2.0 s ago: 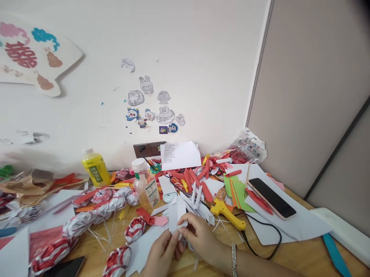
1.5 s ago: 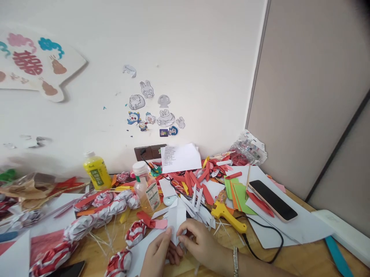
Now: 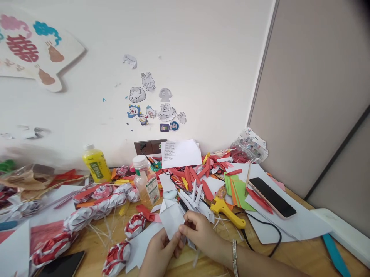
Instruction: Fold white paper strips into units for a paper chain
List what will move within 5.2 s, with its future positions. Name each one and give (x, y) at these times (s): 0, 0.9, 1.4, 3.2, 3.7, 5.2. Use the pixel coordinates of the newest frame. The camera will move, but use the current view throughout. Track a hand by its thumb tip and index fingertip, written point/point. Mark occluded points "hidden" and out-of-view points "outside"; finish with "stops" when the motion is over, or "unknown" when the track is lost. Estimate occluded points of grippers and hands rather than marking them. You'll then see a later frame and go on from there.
white paper piece: (172, 220) (172, 219) (172, 219) (178, 238) (181, 249) (177, 222)
right hand: (181, 227)/(186, 231) (182, 226)/(189, 233) (182, 227)/(188, 234) (182, 223)/(179, 222) (181, 224)/(182, 236) (187, 213)/(183, 213)

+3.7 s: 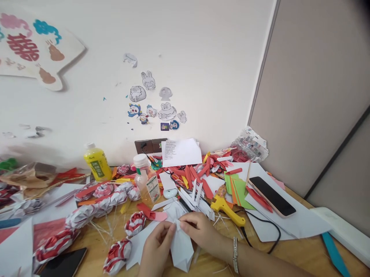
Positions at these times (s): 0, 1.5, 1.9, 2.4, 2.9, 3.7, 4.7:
white paper piece: (181, 246) (177, 220) (179, 222) (179, 222) (179, 223) (179, 229) (181, 231)
left hand: (179, 225)/(178, 233) (170, 220)/(168, 218) (173, 218)/(174, 222) (174, 219)/(178, 216) (171, 220)/(173, 214) (178, 223)/(178, 221) (177, 223)/(178, 227)
right hand: (181, 222)/(182, 234) (187, 211)/(183, 211) (188, 216)/(181, 214) (189, 215)/(181, 209) (189, 214)/(182, 212) (183, 221)/(179, 219) (184, 221)/(180, 218)

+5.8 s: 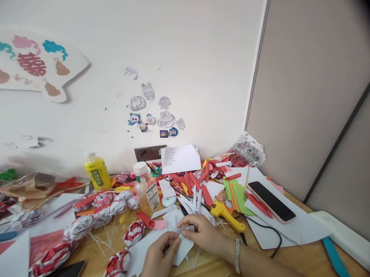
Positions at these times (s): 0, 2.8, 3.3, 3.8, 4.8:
white paper piece: (182, 247) (180, 226) (181, 228) (180, 236) (182, 238)
right hand: (184, 233)/(177, 227) (186, 228)/(185, 227) (188, 226)/(180, 222) (188, 229)/(181, 229) (186, 234)/(183, 233)

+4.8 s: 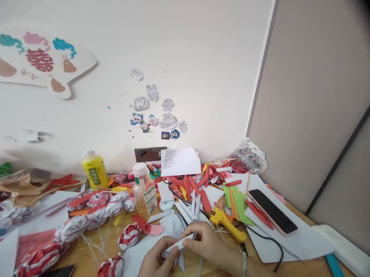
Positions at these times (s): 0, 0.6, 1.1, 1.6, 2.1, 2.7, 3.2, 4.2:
left hand: (181, 244)/(181, 249) (179, 241)/(180, 255) (180, 242)/(180, 258) (180, 243)/(180, 258) (180, 244)/(182, 248) (176, 242)/(179, 240) (177, 241)/(177, 237) (179, 242)/(175, 241)

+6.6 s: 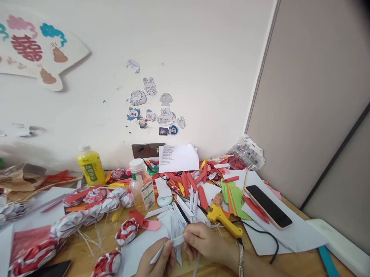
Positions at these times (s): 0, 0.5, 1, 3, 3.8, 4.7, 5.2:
white paper piece: (174, 243) (172, 247) (171, 250) hidden hidden hidden hidden
white paper piece: hidden hidden hidden hidden (168, 234) (180, 250) (179, 263)
right hand: (183, 234)/(188, 252) (181, 249)/(187, 258) (181, 245)/(187, 260) (163, 251)/(168, 258) (173, 259)/(167, 251) (182, 232)/(182, 230) (180, 233)/(182, 237)

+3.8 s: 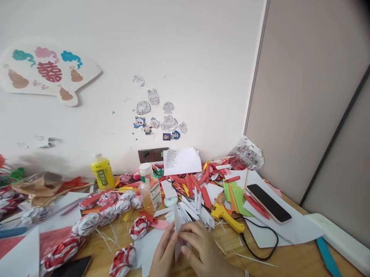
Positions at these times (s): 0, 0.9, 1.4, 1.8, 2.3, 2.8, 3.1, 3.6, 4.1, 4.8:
white paper piece: (177, 229) (188, 242) (188, 253) (188, 256) (187, 257) (186, 255) (185, 254) (188, 249) (188, 248) (191, 244)
left hand: (175, 232)/(176, 222) (196, 244)/(197, 244) (195, 240)/(195, 257) (194, 238)/(195, 263) (193, 239)/(190, 263) (192, 239)/(190, 264) (191, 237)/(189, 261) (196, 242)/(195, 256) (197, 242)/(194, 259) (198, 242)/(196, 257)
right hand: (182, 249)/(176, 243) (189, 226)/(189, 225) (187, 227)/(189, 232) (186, 227)/(192, 233) (187, 226)/(193, 236) (186, 228)/(183, 239) (187, 229)/(180, 236) (190, 224)/(182, 233) (191, 223)/(184, 233) (194, 219)/(187, 229)

